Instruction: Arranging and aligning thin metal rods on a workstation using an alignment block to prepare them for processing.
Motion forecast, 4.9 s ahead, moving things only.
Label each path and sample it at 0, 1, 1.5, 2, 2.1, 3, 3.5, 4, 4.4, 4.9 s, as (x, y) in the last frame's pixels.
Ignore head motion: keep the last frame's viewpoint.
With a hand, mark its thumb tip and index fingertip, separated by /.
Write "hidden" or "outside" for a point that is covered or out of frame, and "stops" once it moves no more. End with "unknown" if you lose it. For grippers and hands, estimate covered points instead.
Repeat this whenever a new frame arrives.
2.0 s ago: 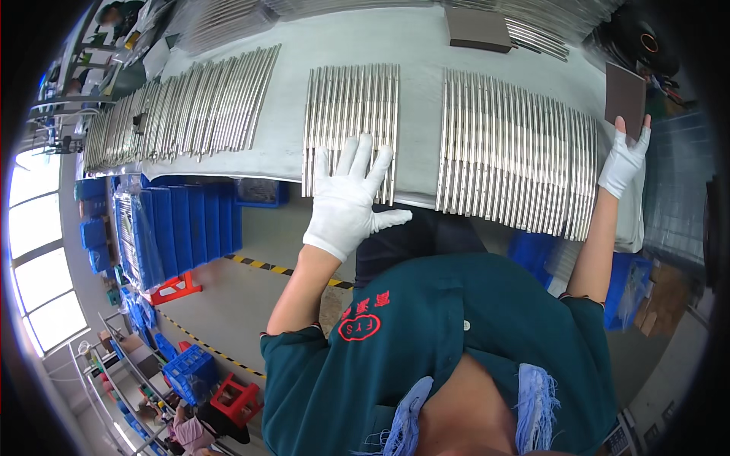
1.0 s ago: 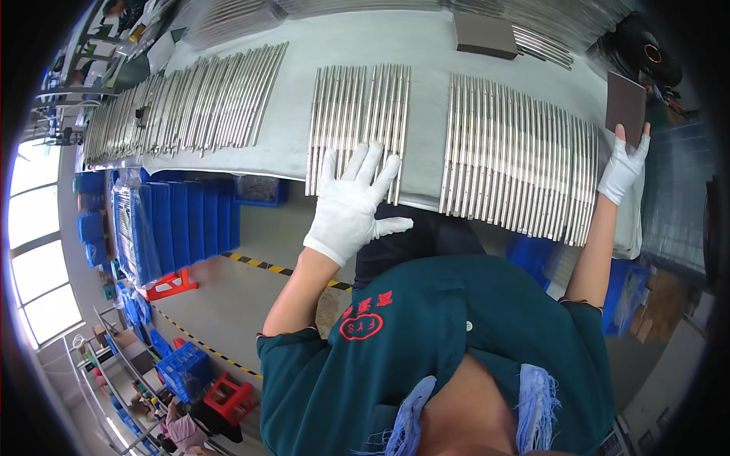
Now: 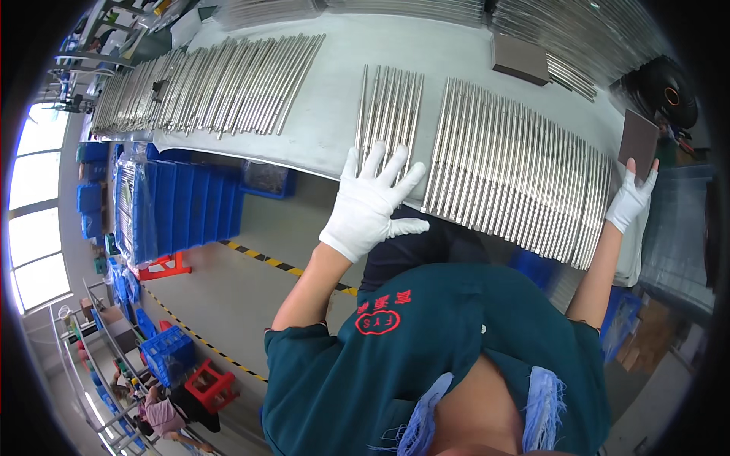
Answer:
dark brown block: (639, 142) (618, 132) (598, 113) (507, 119) (506, 120) (483, 121) (487, 78) (417, 53) (416, 57) (480, 97)
wide row of metal rods: (517, 168) (500, 165) (497, 164) stops
left hand: (423, 226)/(419, 163) (345, 91)/(366, 75) (433, 229)/(426, 153) (414, 210)/(444, 170) (415, 208)/(446, 171) (440, 226)/(450, 192) (436, 226)/(446, 191) (433, 229)/(446, 191) (429, 214)/(446, 183) (436, 225)/(446, 199)
right hand: (632, 159)/(654, 159) (614, 151)/(640, 143) (599, 139)/(623, 120) (518, 147)/(526, 102) (518, 149)/(526, 102) (502, 138)/(489, 95) (502, 107)/(505, 56) (434, 65)/(431, 31) (430, 73)/(428, 35) (495, 117)/(495, 68)

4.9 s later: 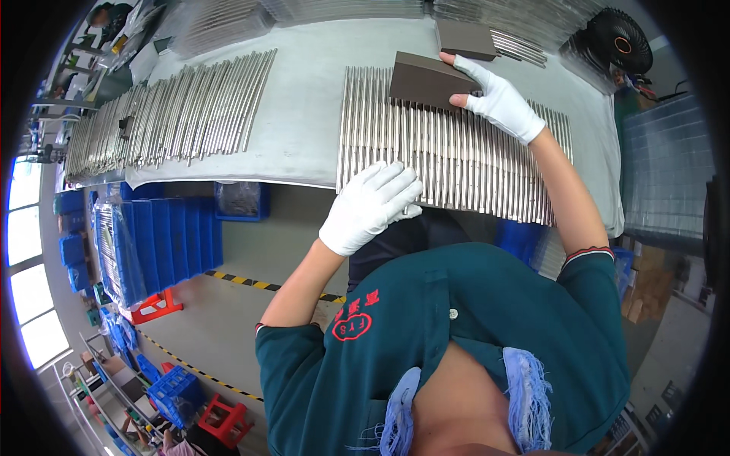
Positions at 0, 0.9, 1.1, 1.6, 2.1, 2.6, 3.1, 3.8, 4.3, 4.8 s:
dark brown block: (432, 82) (473, 98) (568, 59) (594, 84) (602, 81) (583, 80) (581, 77) (487, 125) (510, 124) (512, 126)
wide row of metal rods: (454, 144) (455, 144) (458, 143) (460, 146) (465, 147) (471, 147) stops
left hand: (410, 214)/(415, 186) (421, 213)/(423, 184) (410, 215)/(417, 187) (407, 211)/(405, 161) (285, 96)/(313, 81) (430, 173)/(416, 117) (467, 214)/(488, 177) (481, 224)/(490, 196) (484, 226)/(485, 196) (482, 228)/(484, 199)
right hand: (450, 99)/(442, 53) (495, 114)/(484, 71) (564, 84)/(581, 59) (586, 99)/(609, 95) (593, 96)/(618, 96) (576, 95)/(601, 90) (574, 94)/(600, 87) (510, 142)/(497, 105) (526, 141)/(515, 102) (529, 144)/(519, 106)

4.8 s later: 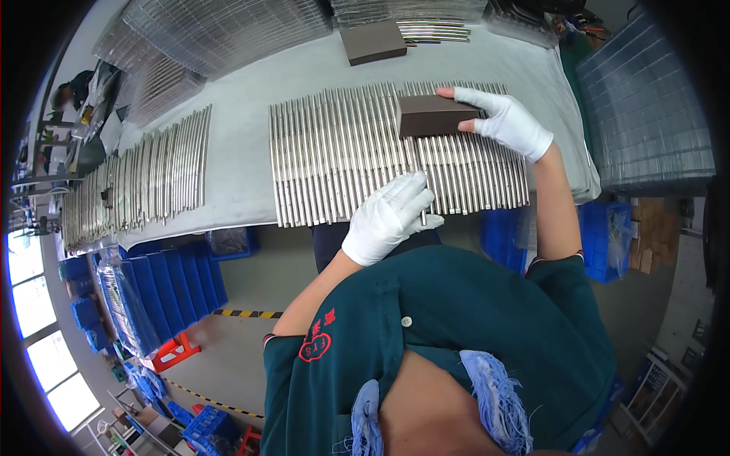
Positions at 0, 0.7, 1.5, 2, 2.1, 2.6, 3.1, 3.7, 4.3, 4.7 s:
dark brown block: (438, 115) (425, 120) (499, 53) (530, 48) (524, 48) (411, 60) (397, 63) (454, 124) (533, 52) (527, 55)
left hand: (433, 226)/(427, 197) (435, 224)/(425, 198) (430, 217)/(434, 190) (280, 150)/(262, 143) (286, 148)/(270, 140) (441, 202)/(434, 163) (456, 216)/(458, 170) (462, 225)/(462, 188) (458, 224)/(462, 184) (465, 225)/(461, 173)
right hand: (461, 128)/(440, 91) (449, 130)/(426, 95) (501, 78)/(527, 52) (526, 70)/(556, 54) (522, 71)/(551, 53) (432, 70)/(426, 35) (417, 77)/(409, 36) (479, 135)/(462, 99) (534, 81)/(554, 53) (526, 78)/(552, 59)

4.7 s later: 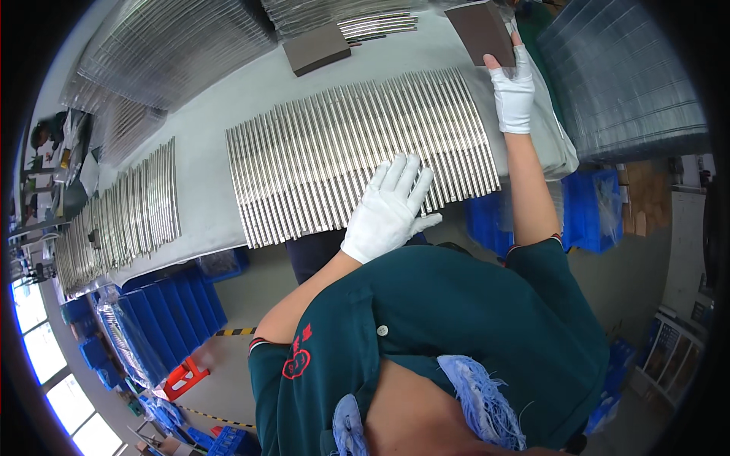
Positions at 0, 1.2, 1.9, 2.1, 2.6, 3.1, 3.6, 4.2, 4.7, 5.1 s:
wide row of metal rods: (364, 155) (363, 152) (363, 153) (365, 153) (365, 153) (368, 154) (358, 154) (349, 155) stops
left hand: (436, 219)/(425, 166) (268, 162)/(245, 141) (287, 105)/(285, 102) (290, 105)/(286, 105) (269, 109)/(267, 98) (258, 119)/(256, 116) (320, 182)/(298, 144) (360, 232)/(330, 169) (321, 244)/(281, 182) (324, 238)/(286, 180)

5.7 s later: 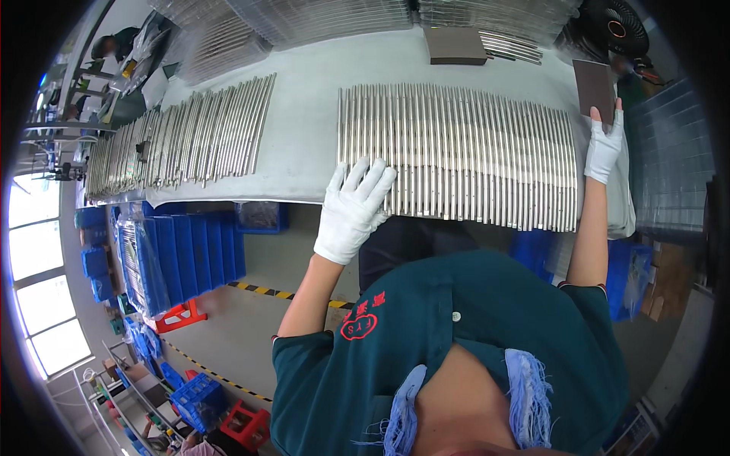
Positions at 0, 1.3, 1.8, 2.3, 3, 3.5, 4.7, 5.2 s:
dark brown block: (594, 90) (592, 87) (555, 86) (589, 89) (590, 87) (588, 90) (576, 72) (484, 88)
left hand: (378, 213)/(391, 170) (292, 118)/(314, 98) (274, 126)/(306, 102) (285, 124)/(313, 102) (334, 123)/(339, 101) (374, 173)/(350, 131) (426, 212)/(443, 170) (430, 215)/(446, 176)
right hand: (593, 106)/(616, 97) (588, 104)/(614, 95) (562, 108)/(583, 86) (586, 108)/(613, 96) (589, 106)/(612, 95) (587, 108)/(610, 96) (578, 93)/(601, 74) (497, 109)/(496, 64)

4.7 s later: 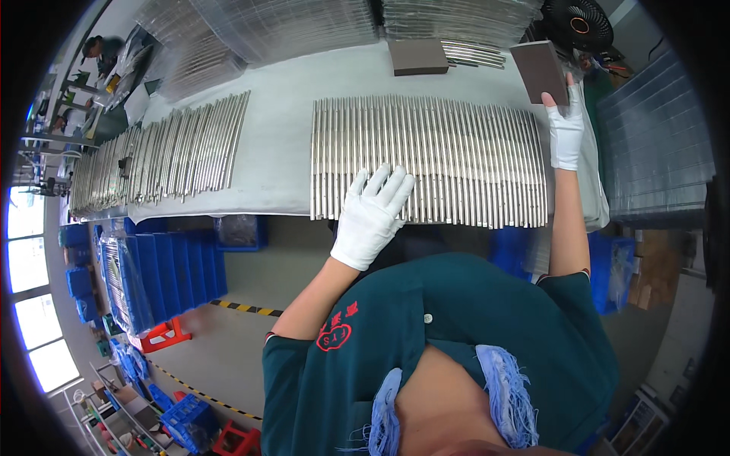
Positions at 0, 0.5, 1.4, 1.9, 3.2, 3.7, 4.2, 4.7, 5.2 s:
dark brown block: (540, 73) (448, 96) (402, 108) (432, 104) (483, 91) (449, 99) (395, 102) (505, 47) (539, 71)
left hand: (396, 219)/(409, 177) (400, 222)/(413, 183) (411, 221)/(411, 190) (422, 223)/(415, 193) (368, 224)/(373, 176) (372, 227)/(373, 191) (385, 227)/(381, 193) (378, 231)/(378, 192) (383, 230)/(374, 179)
right hand: (542, 93)/(565, 72) (461, 115)/(460, 72) (433, 118)/(410, 85) (449, 118)/(428, 81) (494, 115)/(505, 75) (464, 119)/(467, 77) (414, 113)/(392, 80) (511, 72)/(533, 40) (535, 93)/(565, 75)

